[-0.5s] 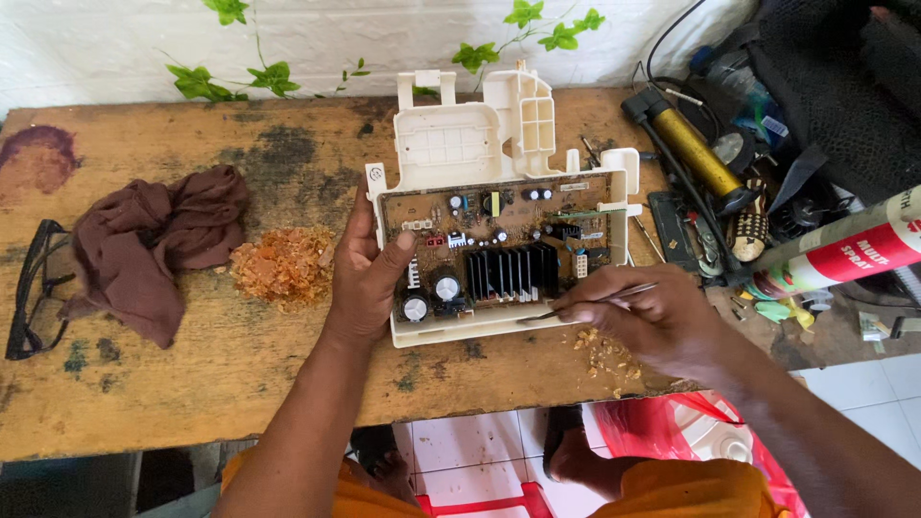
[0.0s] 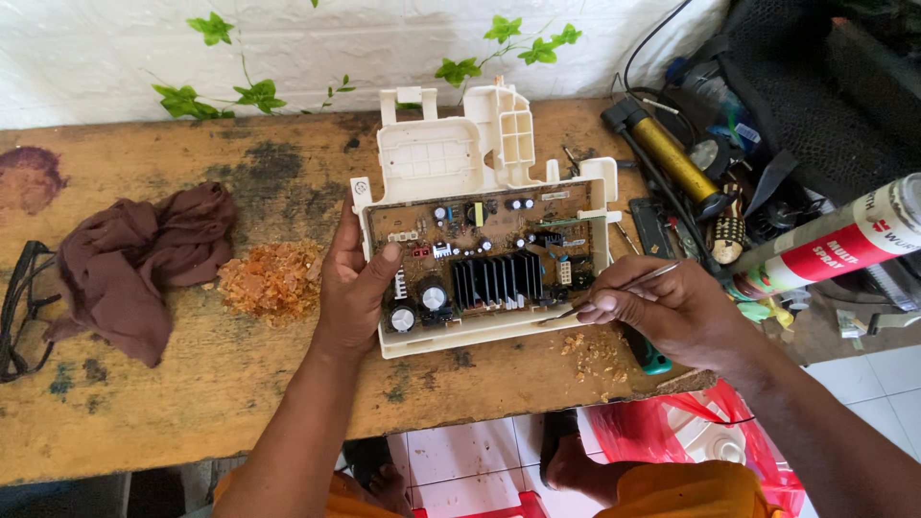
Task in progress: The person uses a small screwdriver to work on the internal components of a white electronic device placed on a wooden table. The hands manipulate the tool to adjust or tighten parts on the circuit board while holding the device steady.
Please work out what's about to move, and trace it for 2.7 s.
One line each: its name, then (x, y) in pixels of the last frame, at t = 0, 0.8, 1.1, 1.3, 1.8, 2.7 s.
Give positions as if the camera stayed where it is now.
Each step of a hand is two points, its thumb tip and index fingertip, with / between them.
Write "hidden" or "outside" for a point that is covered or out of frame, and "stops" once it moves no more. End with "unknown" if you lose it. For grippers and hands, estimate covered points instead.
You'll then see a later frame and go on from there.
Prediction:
thin metal screwdriver tool: (612, 294) (615, 301) (667, 298) (693, 293) (663, 312) (657, 263)
right hand: (598, 302)/(588, 309) (598, 313)/(582, 318) (647, 312)/(630, 309) (668, 307)/(648, 291) (629, 314)/(624, 305) (637, 264)/(629, 272)

